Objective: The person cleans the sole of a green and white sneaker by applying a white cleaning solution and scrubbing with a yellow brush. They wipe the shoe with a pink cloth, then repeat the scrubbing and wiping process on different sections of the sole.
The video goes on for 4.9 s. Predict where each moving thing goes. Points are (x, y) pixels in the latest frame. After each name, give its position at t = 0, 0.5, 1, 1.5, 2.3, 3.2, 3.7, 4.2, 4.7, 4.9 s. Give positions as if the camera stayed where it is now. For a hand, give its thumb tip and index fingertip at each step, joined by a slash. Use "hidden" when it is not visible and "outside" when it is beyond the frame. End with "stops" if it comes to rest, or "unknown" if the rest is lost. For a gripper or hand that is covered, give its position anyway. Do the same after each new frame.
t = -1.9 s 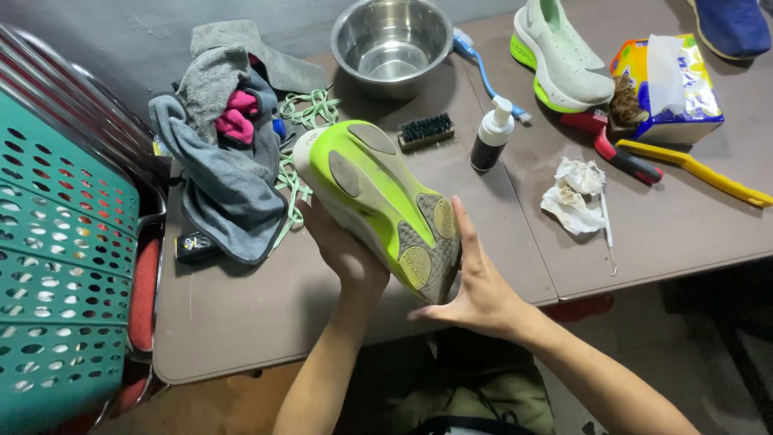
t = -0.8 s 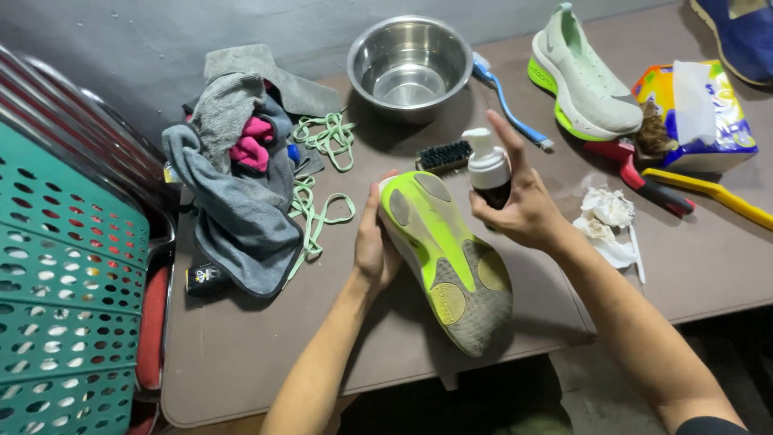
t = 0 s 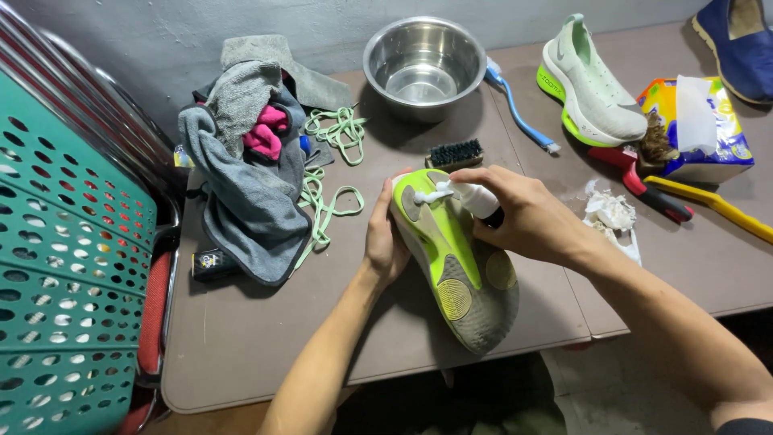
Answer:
green and white sneaker: (457, 260) (452, 259) (453, 261) (457, 269) (447, 256) (413, 251) (423, 298) (462, 289) (474, 292) (475, 293)
black foam bottle with white pump: (478, 202) (534, 160) (549, 164) stops
yellow long-handled brush: (715, 204) (715, 204) (724, 208) (646, 185) (453, 71) (485, 100) (481, 108) (526, 165) (531, 272) (510, 317)
left hand: (385, 180)/(408, 167) (385, 181)/(411, 167) (397, 189)/(422, 174) (408, 190)/(434, 179) (383, 178)/(411, 170) (380, 290)/(321, 255) (387, 365)/(356, 314) (461, 348)/(400, 301) (478, 350)/(436, 300) (468, 346)/(433, 300)
right hand: (477, 218)/(447, 172) (506, 163)/(554, 96) (710, 204)/(731, 186) (665, 209)/(660, 184) (472, 71)/(463, 76) (508, 123)/(504, 102) (484, 108)/(489, 108) (540, 183)/(540, 155) (536, 241)/(556, 264) (513, 286)/(530, 307)

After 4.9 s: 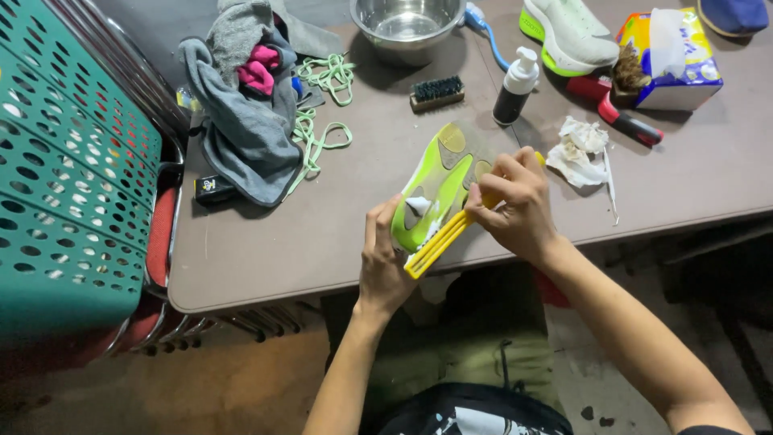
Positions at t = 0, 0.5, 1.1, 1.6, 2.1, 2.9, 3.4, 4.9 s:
yellow long-handled brush: (471, 215) (491, 188) (474, 196) (471, 199) (475, 191) (461, 200) (486, 169) (472, 184)
right hand: (473, 186)/(490, 205) (492, 168)/(508, 183) (475, 168)/(489, 190) (473, 170)/(487, 190) (478, 162)/(495, 185) (461, 168)/(478, 190) (493, 138)/(504, 163) (472, 153)/(486, 174)

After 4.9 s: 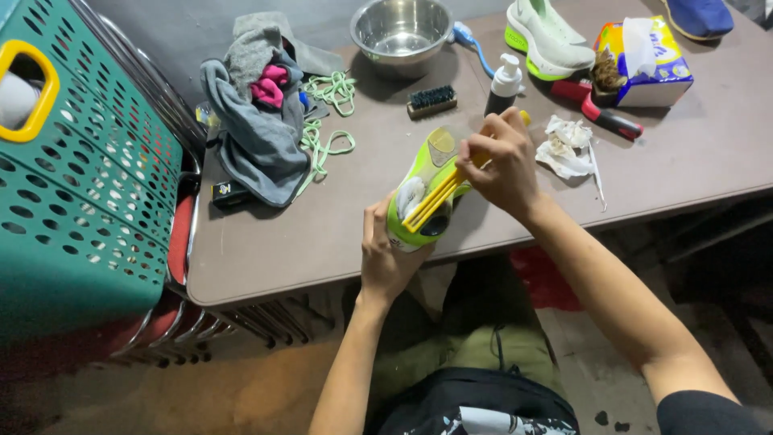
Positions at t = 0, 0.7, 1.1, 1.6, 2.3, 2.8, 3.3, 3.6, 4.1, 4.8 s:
yellow long-handled brush: (464, 173) (456, 170) (441, 182) (460, 148) (469, 155) (461, 185) (470, 188) (473, 198) (487, 180) (476, 166)
right hand: (463, 144)/(476, 162) (456, 142)/(470, 161) (441, 150)/(456, 167) (459, 119)/(472, 133) (467, 127)/(482, 142) (461, 154)/(477, 170) (471, 160)/(484, 178) (474, 170)/(485, 191) (486, 154)/(499, 174) (475, 140)/(489, 155)

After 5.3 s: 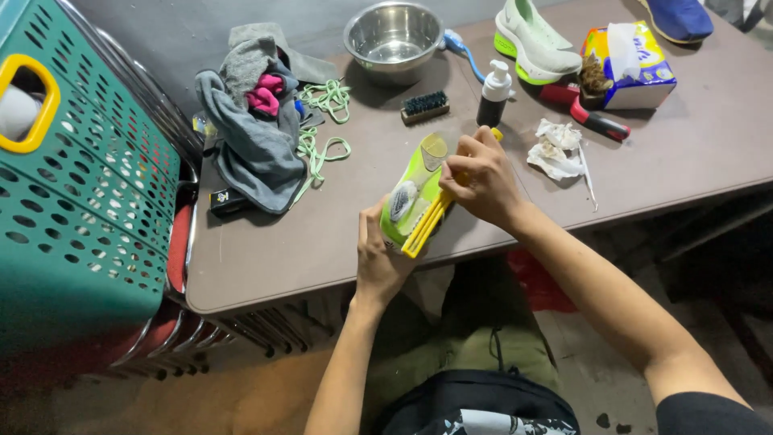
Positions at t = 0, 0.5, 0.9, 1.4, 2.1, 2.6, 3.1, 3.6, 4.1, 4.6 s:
yellow long-handled brush: (448, 195) (455, 164) (454, 158) (425, 186) (422, 182) (450, 181) (472, 152) (457, 160) (473, 142) (453, 163)
right hand: (443, 166)/(458, 182) (452, 138)/(467, 154) (453, 133)/(468, 147) (417, 156)/(430, 167) (417, 155)/(434, 166) (446, 155)/(464, 170) (473, 130)/(482, 145) (454, 137)/(467, 151) (474, 116)/(483, 133) (445, 137)/(462, 152)

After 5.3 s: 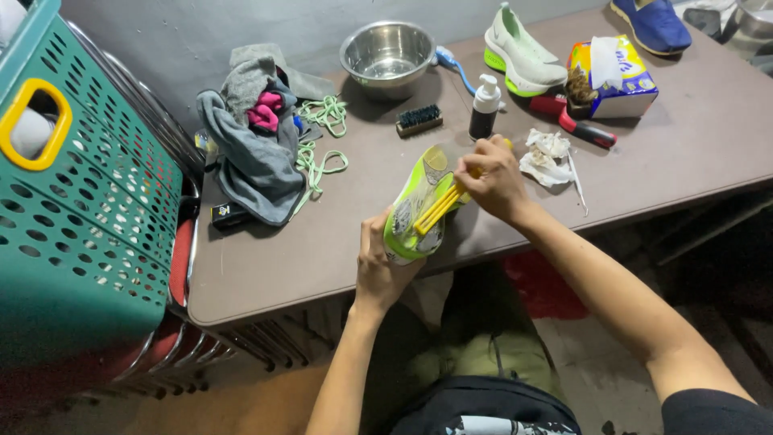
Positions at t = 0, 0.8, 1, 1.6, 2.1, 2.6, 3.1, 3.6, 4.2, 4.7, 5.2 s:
yellow long-handled brush: (460, 188) (482, 180) (477, 184) (446, 205) (470, 172) (441, 193) (449, 184) (465, 168) (443, 196) (445, 202) (435, 193)
right hand: (459, 164)/(470, 180) (480, 171)/(489, 188) (476, 168)/(485, 183) (442, 176)/(453, 193) (473, 150)/(482, 167) (441, 169)/(454, 184) (448, 162)/(461, 176) (468, 144)/(477, 161) (438, 170)/(454, 187) (433, 210)/(440, 189) (432, 198)/(420, 196)

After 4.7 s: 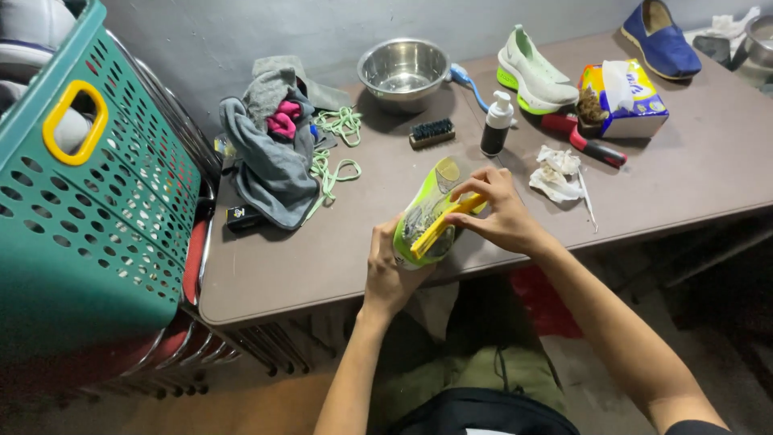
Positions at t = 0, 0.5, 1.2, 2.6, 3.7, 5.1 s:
yellow long-handled brush: (459, 211) (449, 202) (449, 183) (454, 176) (434, 181) (434, 182)
right hand: (447, 219)/(454, 199) (445, 207)/(434, 204) (428, 200)/(418, 199) (428, 207)/(430, 202) (410, 224)/(419, 219) (410, 227)/(419, 222)

